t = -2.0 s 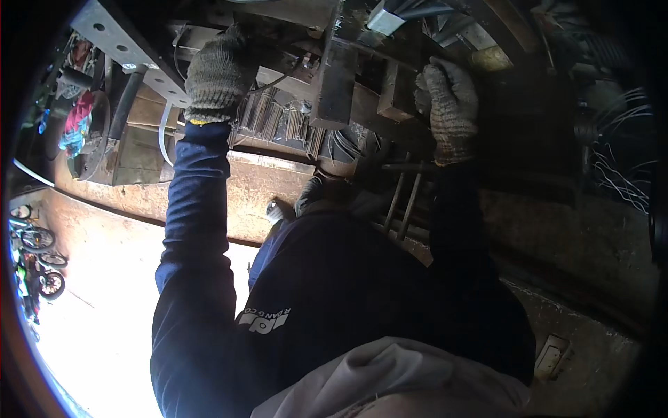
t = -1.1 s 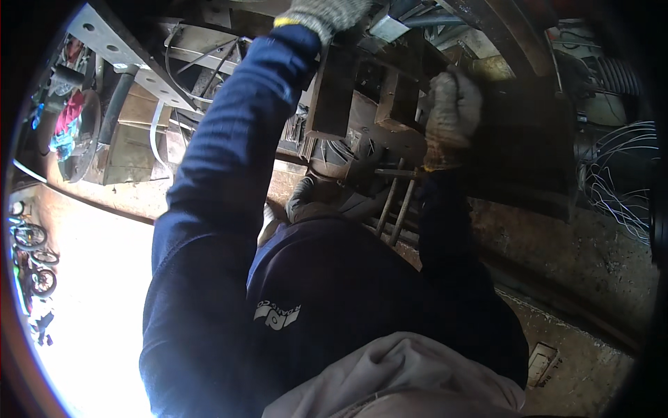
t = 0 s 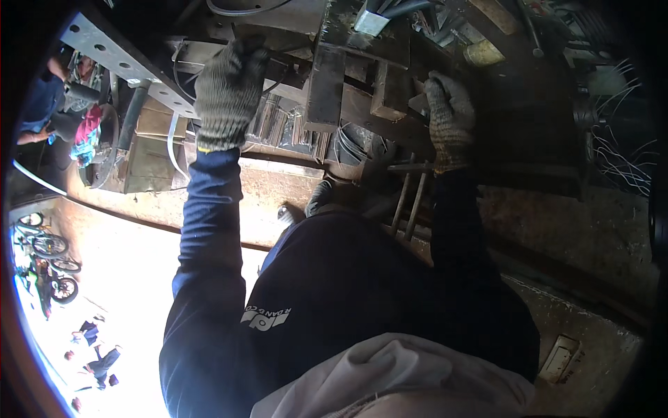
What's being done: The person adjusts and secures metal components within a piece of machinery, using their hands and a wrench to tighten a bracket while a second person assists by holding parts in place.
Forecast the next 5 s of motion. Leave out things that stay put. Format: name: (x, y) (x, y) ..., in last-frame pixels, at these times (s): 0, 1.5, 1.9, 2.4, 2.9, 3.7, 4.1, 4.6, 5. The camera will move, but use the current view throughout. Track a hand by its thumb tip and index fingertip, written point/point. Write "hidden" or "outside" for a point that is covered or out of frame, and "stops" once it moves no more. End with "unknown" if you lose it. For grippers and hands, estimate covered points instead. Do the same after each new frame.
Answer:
left hand: (268, 48)/(262, 37) (265, 77)/(260, 60) (264, 74)/(262, 59) (260, 73)/(258, 63) (257, 73)/(255, 63) (257, 72)/(255, 64) (263, 72)/(259, 61) (265, 77)/(261, 65) (263, 80)/(259, 68)
right hand: (432, 84)/(430, 75) (430, 87)/(427, 83) (422, 87)/(418, 87) (414, 86)/(414, 83) (409, 87)/(416, 77) (414, 83)/(416, 77) (417, 83)/(413, 80) (427, 90)/(427, 85) (434, 94)/(432, 86)

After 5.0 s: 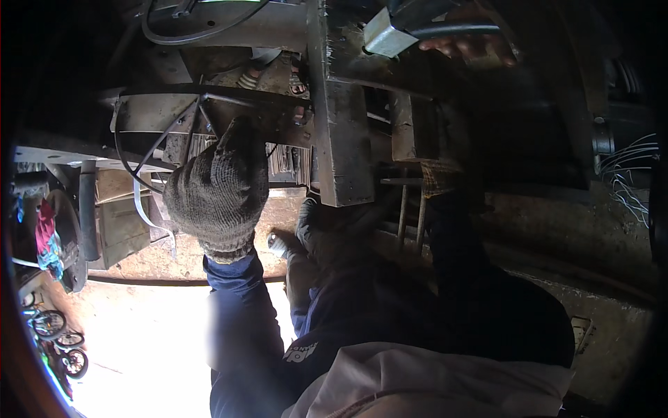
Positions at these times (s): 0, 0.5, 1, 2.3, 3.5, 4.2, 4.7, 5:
right hand: (438, 111)/(433, 99) (429, 114)/(433, 96) (431, 105)/(427, 91) (424, 107)/(421, 97) (418, 106)/(417, 97) (417, 106)/(419, 94) (417, 110)/(417, 95) (428, 112)/(424, 98)

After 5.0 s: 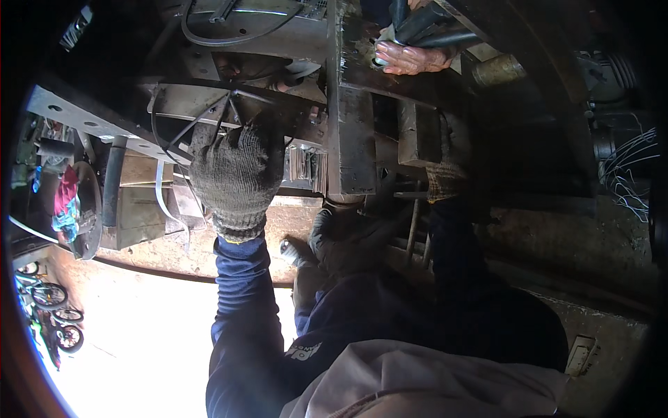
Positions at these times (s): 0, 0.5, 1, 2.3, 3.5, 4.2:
left hand: (274, 132)/(262, 112) (276, 135)/(265, 109) (282, 142)/(271, 114) (274, 133)/(267, 112) (255, 124)/(250, 113) (247, 126)/(238, 114)
right hand: (438, 124)/(435, 112) (447, 124)/(447, 108) (461, 131)/(451, 119) (445, 124)/(439, 120) (428, 110)/(427, 100) (426, 102)/(425, 92)

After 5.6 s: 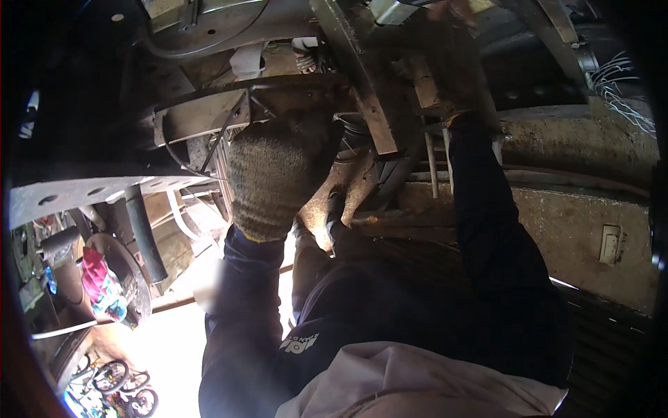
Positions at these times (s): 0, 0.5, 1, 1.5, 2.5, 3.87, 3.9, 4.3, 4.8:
left hand: (329, 127)/(324, 108) (329, 125)/(323, 106) (323, 126)/(311, 105) (323, 130)/(319, 107) (372, 213)/(376, 183) (324, 123)/(310, 103) (323, 123)/(309, 104) (355, 51)/(339, 28) outside
right hand: (437, 52)/(437, 47) (436, 57)/(436, 50) (433, 58)/(434, 51) (435, 62)/(437, 55) (441, 59)/(442, 41) (489, 19)/outside (487, 18)/(473, 0) outside outside

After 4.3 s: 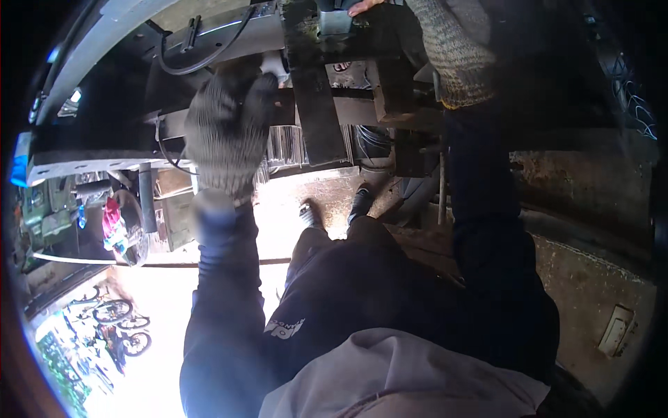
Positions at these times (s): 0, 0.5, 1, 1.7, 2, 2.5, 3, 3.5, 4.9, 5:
left hand: (268, 73)/(255, 56) outside outside outside outside outside outside outside outside outside

